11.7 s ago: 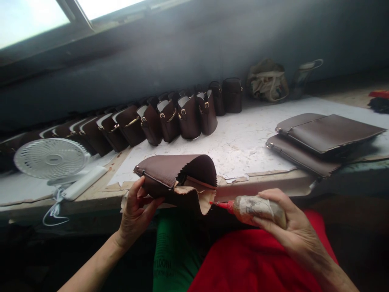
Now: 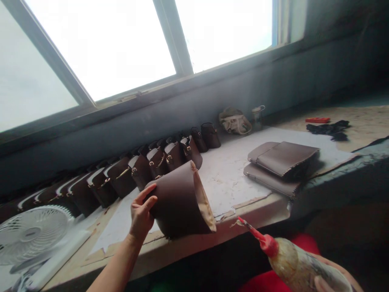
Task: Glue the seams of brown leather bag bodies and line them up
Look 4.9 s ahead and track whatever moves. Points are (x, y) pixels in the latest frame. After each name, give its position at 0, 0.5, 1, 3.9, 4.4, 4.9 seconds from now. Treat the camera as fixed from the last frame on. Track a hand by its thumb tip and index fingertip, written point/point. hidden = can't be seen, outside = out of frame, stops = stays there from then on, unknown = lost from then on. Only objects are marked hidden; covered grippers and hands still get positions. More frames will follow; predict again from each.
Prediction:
brown leather bag body: (181, 201) (183, 193) (180, 216) (181, 216) (169, 235) (171, 239)
glue bottle with red nozzle: hidden hidden (297, 265) (250, 235) (258, 237) (258, 247)
left hand: (157, 194)/(154, 185) (162, 183)/(156, 181) (157, 217)/(147, 187) (155, 217)/(167, 206) (135, 224)/(156, 211) (133, 231)/(161, 209)

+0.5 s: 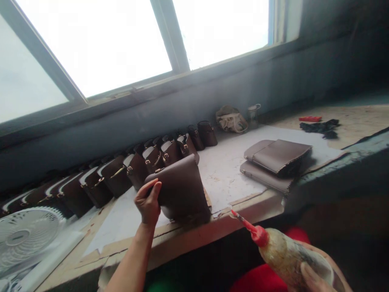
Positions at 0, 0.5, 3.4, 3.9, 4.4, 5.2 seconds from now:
brown leather bag body: (180, 191) (177, 214) (178, 214) (166, 233) (169, 237) (170, 243)
glue bottle with red nozzle: hidden (290, 256) (247, 230) (254, 231) (253, 242) (251, 248)
left hand: (158, 181)/(153, 180) (154, 216)/(143, 186) (152, 216)/(164, 204) (131, 224)/(153, 209) (129, 230)/(158, 207) (130, 233)/(159, 216)

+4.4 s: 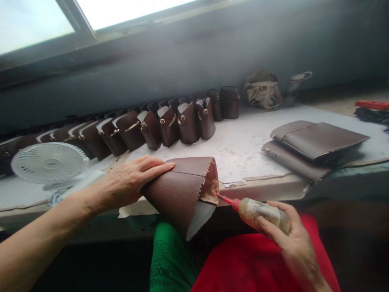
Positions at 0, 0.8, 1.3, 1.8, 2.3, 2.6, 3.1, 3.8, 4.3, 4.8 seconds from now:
brown leather bag body: (181, 193) (182, 198) (182, 201) (180, 204) (178, 211) (177, 212) (179, 208) (180, 204) (179, 205) (178, 207)
glue bottle with red nozzle: (260, 215) (260, 220) (268, 215) (262, 223) (259, 235) (261, 225) (263, 225) (263, 218) (265, 223) (261, 233)
left hand: (144, 179)/(174, 165) (146, 182)/(174, 173) (146, 182)/(172, 178) (147, 186)/(171, 185) (142, 191)/(164, 192) (142, 195)/(159, 196) (143, 191)/(164, 184) (145, 189)/(164, 180) (145, 191)/(164, 182) (145, 198)/(161, 187)
right hand: (260, 215)/(268, 205) (261, 223)/(266, 209) (268, 217)/(278, 205) (260, 222)/(264, 210) (260, 231)/(262, 217) (263, 224)/(266, 213) (262, 222)/(266, 209) (262, 218)/(264, 204) (264, 223)/(268, 208) (263, 238)/(267, 222)

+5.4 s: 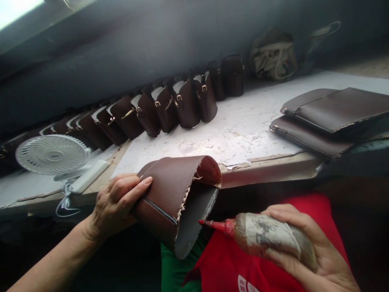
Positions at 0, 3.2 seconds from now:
brown leather bag body: (177, 200) (174, 219)
glue bottle with red nozzle: (269, 238) (271, 222)
left hand: (141, 189)/(149, 182) (137, 204)/(141, 193)
right hand: (265, 237)/(270, 216) (268, 227)/(274, 208)

